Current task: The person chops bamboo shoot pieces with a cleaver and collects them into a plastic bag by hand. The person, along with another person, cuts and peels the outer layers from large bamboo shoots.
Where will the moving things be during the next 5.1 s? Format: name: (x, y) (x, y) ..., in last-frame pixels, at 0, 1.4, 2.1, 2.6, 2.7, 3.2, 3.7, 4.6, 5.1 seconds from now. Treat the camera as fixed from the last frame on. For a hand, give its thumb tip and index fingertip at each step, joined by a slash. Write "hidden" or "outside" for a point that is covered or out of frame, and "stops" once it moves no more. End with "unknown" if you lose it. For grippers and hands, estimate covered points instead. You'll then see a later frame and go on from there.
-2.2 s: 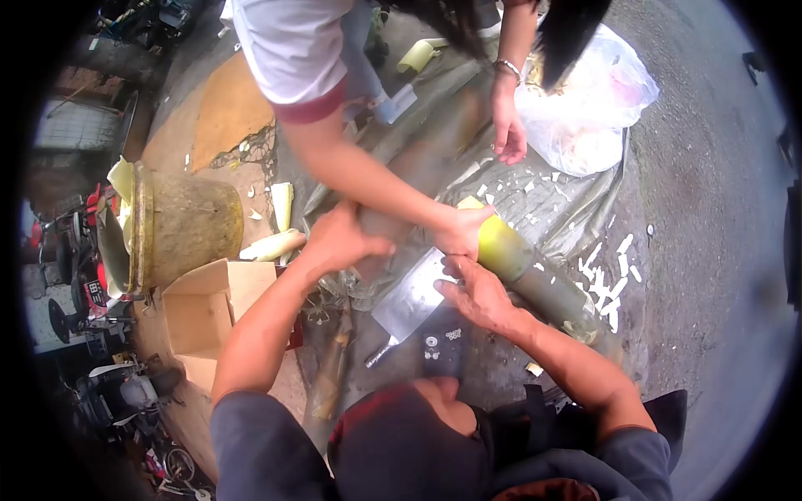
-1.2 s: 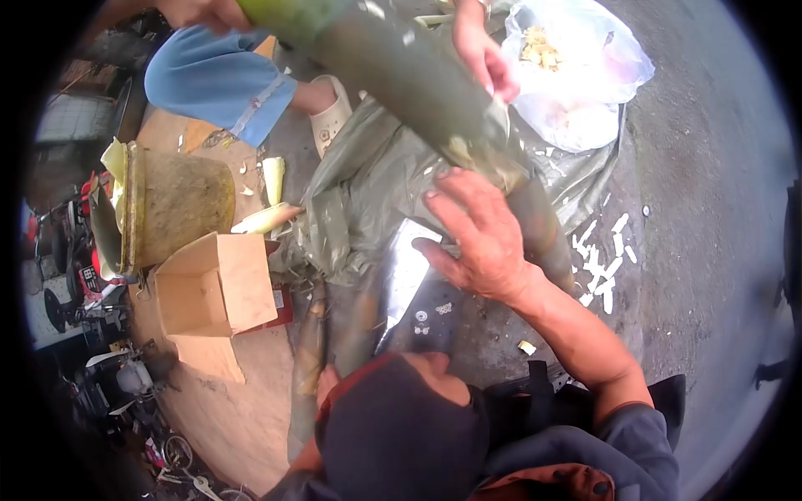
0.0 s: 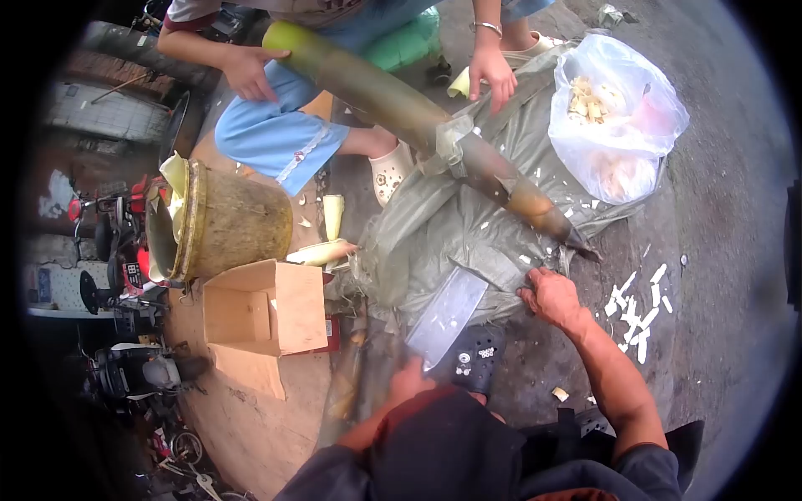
large bamboo shoot with yellow-green base: (426, 128) (435, 130) (551, 268) (556, 258) (554, 260) (556, 267) (560, 276) (550, 289) (563, 282)
steel cleaver: (445, 319) hidden (461, 267) (505, 255) (504, 254) (504, 269) (518, 245) (513, 241) (523, 213)
grey-green plastic sheet: (457, 225) (478, 230) stops
left hand: (428, 381)/(419, 365) (421, 374)/(414, 374) (432, 341)/(429, 337) (454, 310)/(454, 297) (454, 313)/(453, 301) (454, 328)/(453, 314) (474, 301)/(467, 293) (471, 296)/(461, 285) (488, 266)/(477, 255)
right hand: (522, 294)/(532, 282) (538, 229)/(549, 168) (604, 329)/(619, 273) (534, 274)/(541, 223) (529, 281)/(537, 230) (523, 281)/(542, 241) (519, 286)/(535, 243) (520, 301)/(538, 261) (529, 280)/(545, 245)

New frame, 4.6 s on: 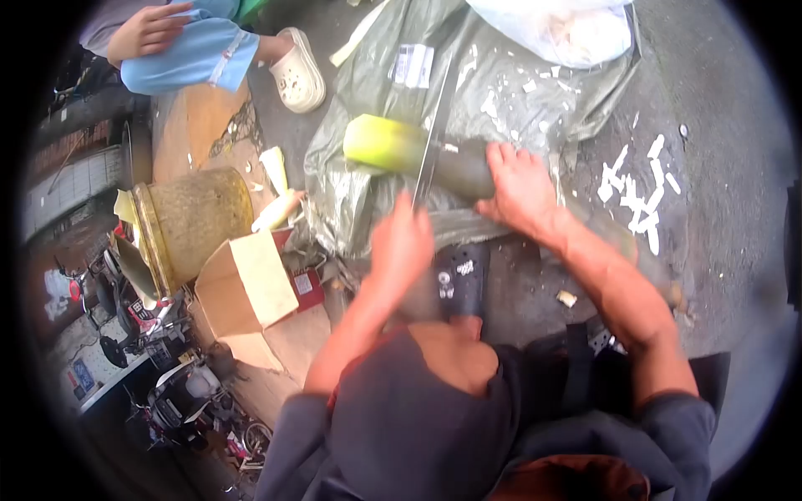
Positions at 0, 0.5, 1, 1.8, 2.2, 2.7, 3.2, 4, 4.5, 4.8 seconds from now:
large bamboo shoot with yellow-green base: (508, 185) (519, 167) (535, 150) (540, 125) (525, 132) (511, 150) (512, 149) (503, 158) (503, 150) (503, 159)
steel cleaver: (434, 138) (440, 101) (416, 226) (395, 215) stops
left hand: (419, 212)/(407, 202) (428, 173)/(415, 163) (412, 271)/(398, 253) (479, 123)/(473, 121) (481, 115)/(483, 115) (474, 125)/(478, 121) (473, 126)/(475, 120) (457, 127)/(459, 126) (463, 121)/(461, 122) (455, 136)/(451, 134)
right hand: (486, 203)/(495, 151) (487, 177)/(501, 130) (522, 137)/(525, 108) (542, 123)/(536, 104) (523, 151)/(528, 112) (511, 180)/(506, 122) (512, 181)/(504, 130) (497, 186)/(489, 153) (500, 183)/(494, 148) (494, 191)/(485, 158)

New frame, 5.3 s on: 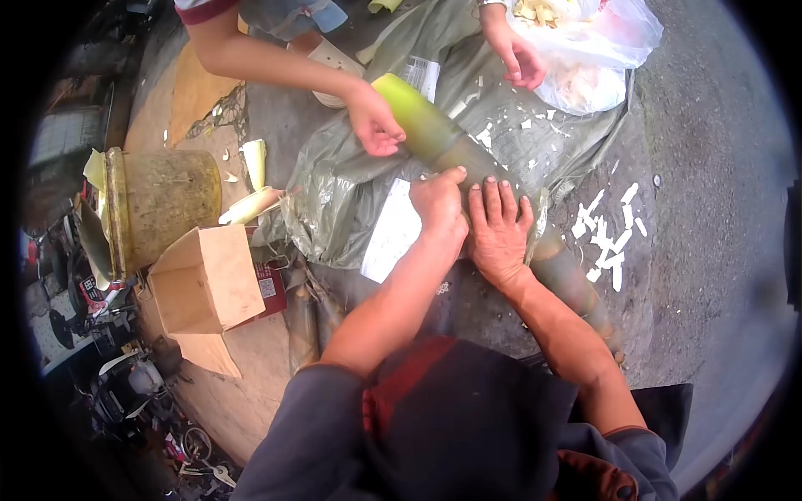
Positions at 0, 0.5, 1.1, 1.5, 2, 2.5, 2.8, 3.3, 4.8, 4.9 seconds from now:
large bamboo shoot with yellow-green base: (495, 190) (493, 190) (494, 202) (484, 203) (478, 198) (475, 199) (475, 201) (478, 201) (493, 219) (495, 221)
left hand: (460, 168)/(451, 166) (458, 161)/(453, 158) (458, 159)/(457, 161) (466, 155)/(456, 158) (454, 167)/(446, 163) (455, 165)/(444, 161) (453, 164)/(444, 160) (443, 155)/(432, 150) (491, 164)/(478, 157) (488, 164)/(475, 157)
right hand: (477, 219)/(476, 189) (473, 221)/(474, 190) (468, 237)/(495, 166) (475, 221)/(482, 176) (474, 220)/(477, 180) (470, 223)/(472, 184) (470, 223)/(473, 184) (472, 226)/(474, 184) (520, 192)/(518, 174) (525, 186)/(525, 173)

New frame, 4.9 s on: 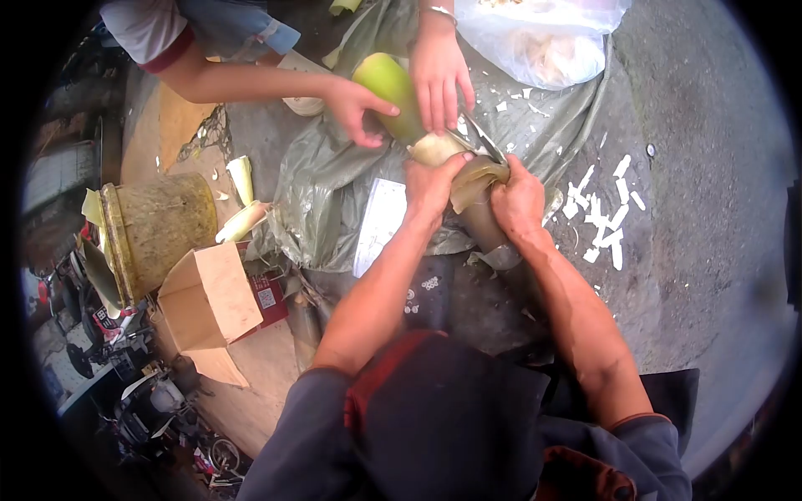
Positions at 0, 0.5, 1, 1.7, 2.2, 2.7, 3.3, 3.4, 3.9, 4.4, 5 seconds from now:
large bamboo shoot with yellow-green base: (476, 210) (469, 206) (472, 203) (474, 207) (472, 207) (476, 206) (473, 206) (471, 198) (457, 119) (474, 108) (494, 78)
broad bamboo husk: (476, 183) (469, 173) (481, 157) (504, 152) (482, 166) (493, 147) (500, 148) (505, 139) (463, 46) stops
left hand: (462, 154)/(450, 148) (460, 158)/(452, 153) (462, 159)/(449, 146) (460, 157)/(451, 145) (455, 160)/(444, 148) (456, 160)/(442, 149) (455, 165)/(443, 148) (456, 160)/(440, 143) (429, 119)/(410, 91) (428, 120)/(428, 119) (426, 121)/(418, 117)
right hand: (504, 172)/(503, 158) (473, 190)/(471, 156) (483, 211)/(480, 185) (479, 166)/(483, 161) (471, 164)/(474, 149) (474, 152)/(480, 151) (481, 156)/(486, 161) (482, 151)/(487, 154) (457, 56)/(463, 53) (463, 126)/(463, 92) (480, 68)/(498, 25)

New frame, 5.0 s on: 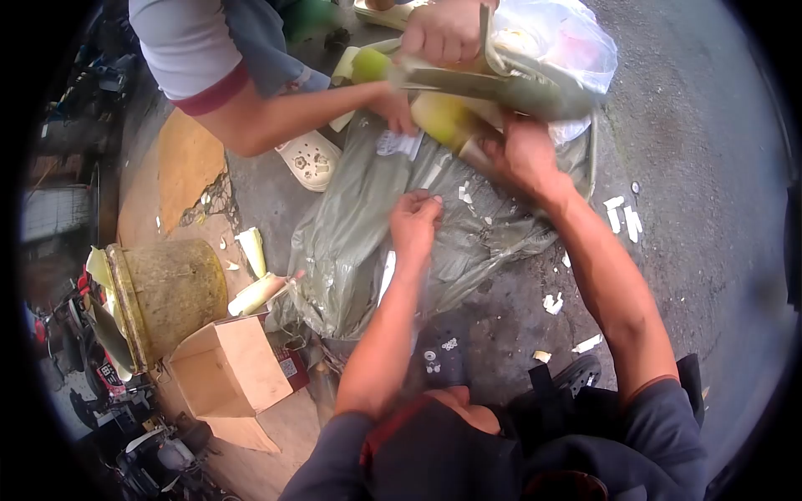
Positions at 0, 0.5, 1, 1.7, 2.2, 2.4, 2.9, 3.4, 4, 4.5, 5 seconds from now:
large bamboo shoot with yellow-green base: (495, 150) (466, 208) (443, 239) (443, 239) (443, 239) (443, 239) (443, 239) (443, 239) (443, 239) (443, 239) (450, 254)
narrow pale husk strip: hidden (437, 116) (429, 102) (456, 102) (231, 362) (84, 392) (184, 306) (224, 385) (239, 390) (39, 263) hidden
left hand: (437, 197)/(428, 192) (419, 208)/(407, 204) (445, 250)/(433, 243) (408, 276)/(393, 264) (217, 381)/(196, 364) (83, 403)/(84, 400) (207, 362)/(202, 359) (245, 382)/(231, 368) (223, 388)/(220, 382) (78, 340)/(58, 335) (422, 316)/(409, 296)
right hand: (484, 145)/(498, 100) (454, 231)/(475, 181) (397, 160)/(409, 161) (431, 163)/(435, 163) (426, 296)/(410, 250) (522, 206)/(533, 172) (542, 212)/(542, 222) (532, 207)/(528, 214) (527, 205)/(527, 215) (524, 184)/(526, 196) (508, 236)/(510, 241)

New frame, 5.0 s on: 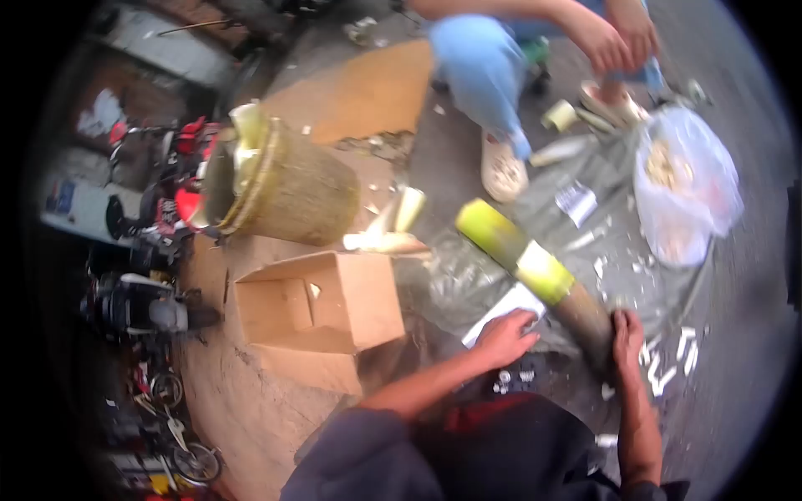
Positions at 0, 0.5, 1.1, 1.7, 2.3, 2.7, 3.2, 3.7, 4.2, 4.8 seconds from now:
large bamboo shoot with yellow-green base: (570, 304) (591, 300) (600, 307) (550, 329) (565, 343) (558, 343) (600, 299) (590, 304) stops
steel cleaver: (504, 313) (504, 313) (504, 313) (504, 313) (504, 313) (504, 313) (504, 313) (497, 324) (502, 328) (527, 310)
thin plastic tie strip: hidden (635, 342) (658, 335) (627, 349) (676, 324) hidden hidden hidden hidden hidden
left hand: (533, 337)/(530, 318) (566, 348)/(583, 313) (575, 310)/(617, 290) (479, 340)/(524, 292) (489, 364)/(526, 308) (507, 354)/(555, 314) (557, 333)/(578, 308) (475, 377)/(475, 350) (474, 374)/(470, 363) (503, 352)/(498, 340)
right hand: (618, 313)/(614, 319) (645, 314)/(634, 327) (669, 335)/(661, 344) (622, 355)/(646, 327) (673, 363)/(677, 346) (722, 419)/(733, 403) (609, 347)/(627, 303) (599, 345)/(621, 303) (597, 336)/(613, 303) (594, 338)/(610, 307)

